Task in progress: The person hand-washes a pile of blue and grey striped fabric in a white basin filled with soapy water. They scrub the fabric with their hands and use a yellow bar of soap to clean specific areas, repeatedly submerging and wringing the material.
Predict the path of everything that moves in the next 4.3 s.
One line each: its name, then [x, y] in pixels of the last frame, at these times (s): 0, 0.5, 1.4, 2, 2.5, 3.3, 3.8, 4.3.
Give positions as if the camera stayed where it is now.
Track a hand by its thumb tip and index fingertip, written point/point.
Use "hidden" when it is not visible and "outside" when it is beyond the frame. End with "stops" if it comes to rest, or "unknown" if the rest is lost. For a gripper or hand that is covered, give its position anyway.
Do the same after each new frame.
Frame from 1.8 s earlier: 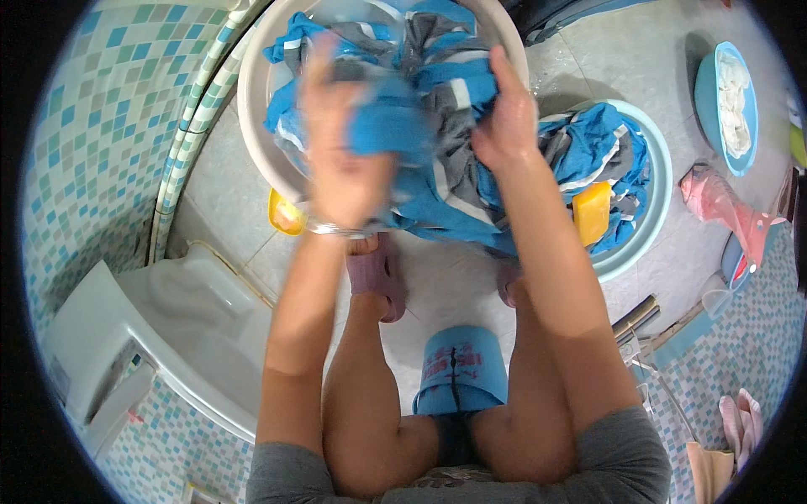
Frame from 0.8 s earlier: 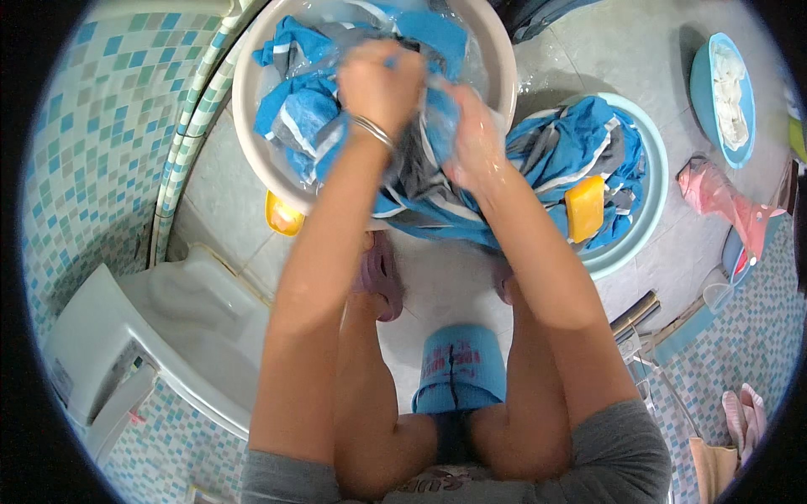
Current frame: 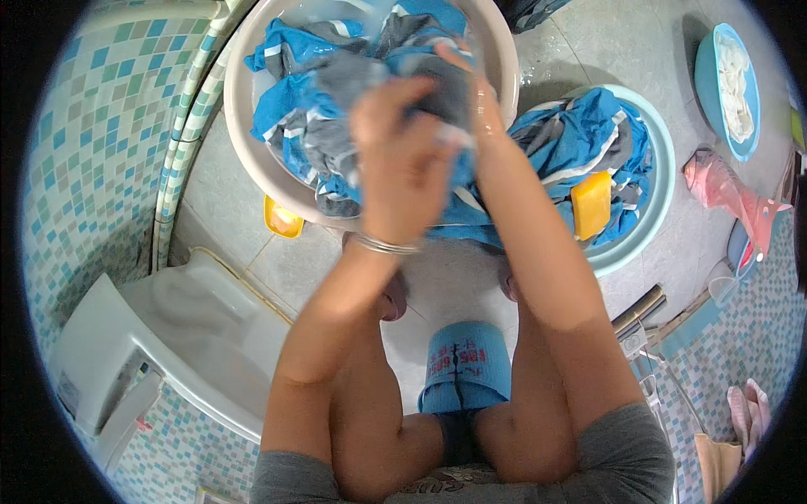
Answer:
blue and grey striped fabric: [366, 94] [334, 127] [407, 131] [384, 162] [430, 140] [398, 141] [391, 163] [424, 117]
left hand: [445, 133]/[430, 135] [417, 65]/[396, 74] [342, 37]/[322, 58] [342, 95]/[328, 61] [425, 51]/[399, 59] [383, 42]/[362, 24] [359, 118]/[331, 45] [416, 123]/[419, 90]
right hand: [444, 49]/[436, 46] [428, 85]/[408, 87] [457, 59]/[433, 66] [361, 106]/[366, 56] [458, 63]/[425, 67] [415, 77]/[401, 82] [394, 107]/[374, 58] [448, 26]/[405, 36]

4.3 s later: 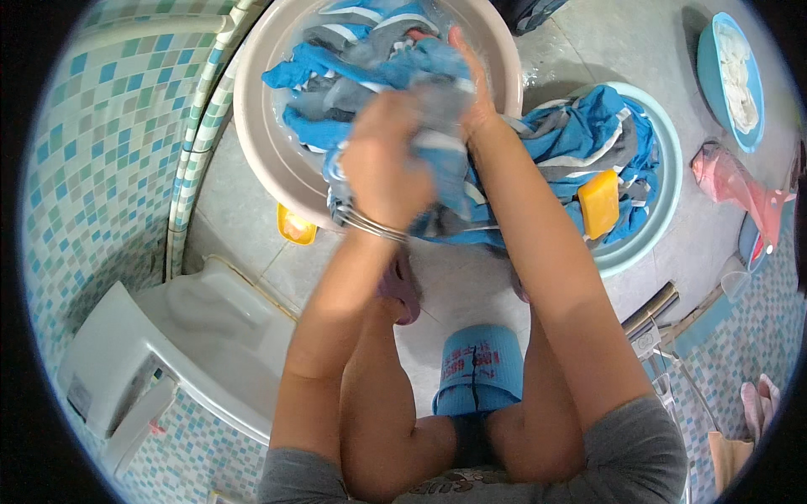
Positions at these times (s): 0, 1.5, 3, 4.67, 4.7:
blue and grey striped fabric: [435, 120] [363, 106] [406, 102] [417, 124] [442, 124]
left hand: [428, 126]/[430, 93] [462, 107]/[417, 109] [492, 146]/[476, 111] [424, 133]/[406, 77] [452, 147]/[430, 78]
right hand: [455, 29]/[413, 40] [438, 76]/[407, 83] [465, 78]/[444, 69] [451, 54]/[429, 50] [465, 49]/[427, 52]

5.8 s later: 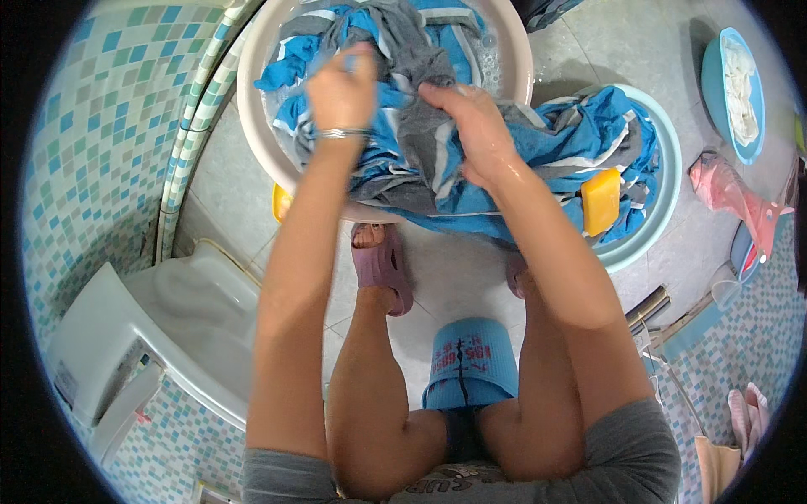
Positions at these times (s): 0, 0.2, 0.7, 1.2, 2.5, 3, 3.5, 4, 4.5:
blue and grey striped fabric: [419, 132] [424, 122] [402, 157] [435, 129] [437, 104] [432, 119] [426, 123] [440, 108] [432, 97]
left hand: [366, 49]/[359, 57] [315, 80]/[299, 69] [356, 106]/[358, 88] [396, 82]/[397, 59] [379, 164]/[362, 102] [459, 169]/[419, 132] [390, 77]/[367, 61] [381, 175]/[360, 112] [386, 160]/[350, 114]
right hand: [436, 81]/[428, 86] [486, 75]/[491, 66] [387, 93]/[383, 67] [459, 73]/[440, 78] [410, 167]/[419, 120] [462, 91]/[426, 85] [437, 83]/[435, 111] [407, 189]/[406, 130] [426, 136]/[416, 118]

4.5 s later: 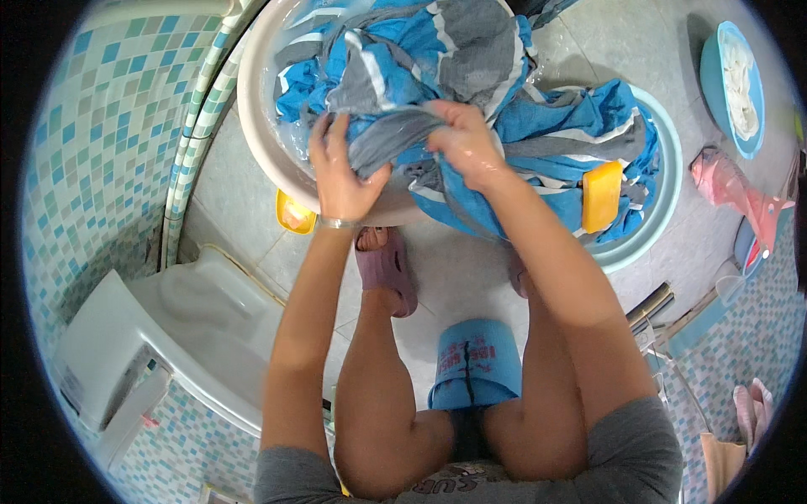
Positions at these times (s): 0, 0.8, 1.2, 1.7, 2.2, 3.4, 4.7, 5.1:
blue and grey striped fabric: [429, 101] [453, 116] [438, 142] [482, 124] [410, 89] [436, 113] [394, 105] [421, 90]
left hand: [385, 165]/[347, 120] [414, 109]/[394, 97] [339, 178]/[295, 129] [379, 170]/[366, 142] [526, 163]/[512, 98] [433, 146]/[394, 72] [402, 126]/[349, 54] [339, 106]/[332, 65]
right hand: [424, 140]/[414, 122] [442, 117]/[423, 125] [472, 97]/[491, 88] [404, 134]/[401, 83] [444, 114]/[436, 82] [461, 75]/[436, 57] [411, 119]/[396, 59] [447, 38]/[437, 33]

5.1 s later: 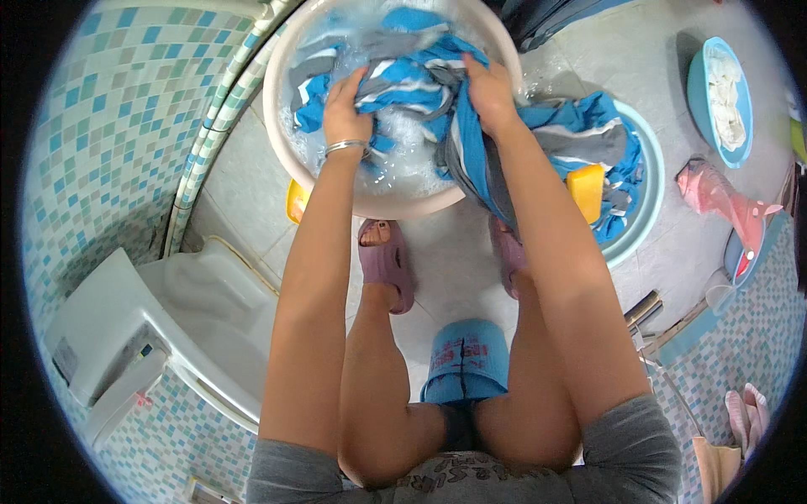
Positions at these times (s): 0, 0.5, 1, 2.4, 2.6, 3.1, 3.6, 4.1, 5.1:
blue and grey striped fabric: [435, 101] [400, 111] [409, 110] [434, 88] [439, 98] [421, 115] [437, 107] [433, 95] [432, 110]
left hand: [362, 109]/[360, 72] [370, 131]/[358, 98] [293, 130]/[264, 124] [458, 132]/[443, 131] [370, 83]/[361, 96] [371, 85]/[352, 32] [391, 173]/[378, 145] [394, 140]/[381, 123] [380, 176]/[367, 121]
right hand: [460, 57]/[452, 52] [386, 127]/[385, 130] [446, 95]/[464, 65] [450, 84]/[436, 90] [404, 124]/[405, 129] [402, 45]/[421, 20] [404, 172]/[409, 127] [405, 138]/[400, 112] [418, 183]/[399, 154]

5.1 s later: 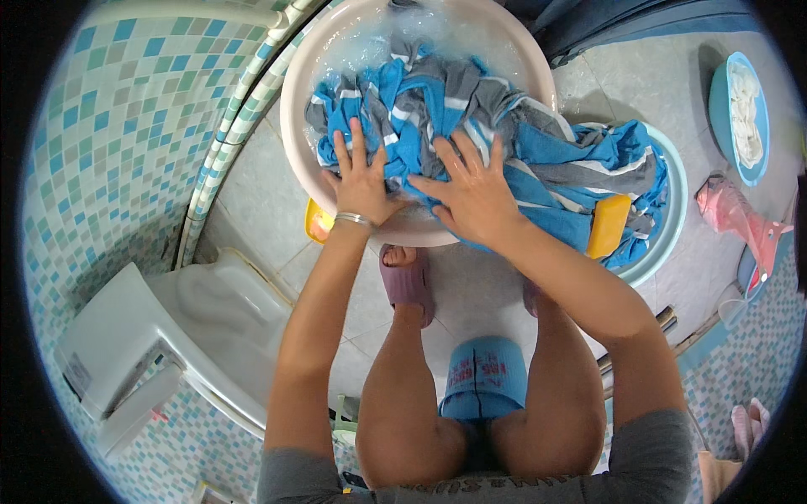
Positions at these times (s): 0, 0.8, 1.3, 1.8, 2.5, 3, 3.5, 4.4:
blue and grey striped fabric: [454, 132] [450, 138] [444, 142] [445, 159] [442, 160] [442, 168] [458, 149] [496, 144]
left hand: [399, 200]/[385, 142] [398, 85]/[353, 53] [383, 192]/[359, 157] [407, 146]/[378, 131] [367, 199]/[329, 147] [402, 170]/[394, 123] [371, 109]/[367, 90] [411, 152]/[400, 118]
right hand: [441, 210]/[421, 181] [424, 71]/[440, 42] [447, 202]/[444, 174] [435, 153]/[438, 113] [480, 220]/[455, 158] [420, 146]/[417, 91] [444, 83]/[451, 78] [434, 162]/[426, 113]

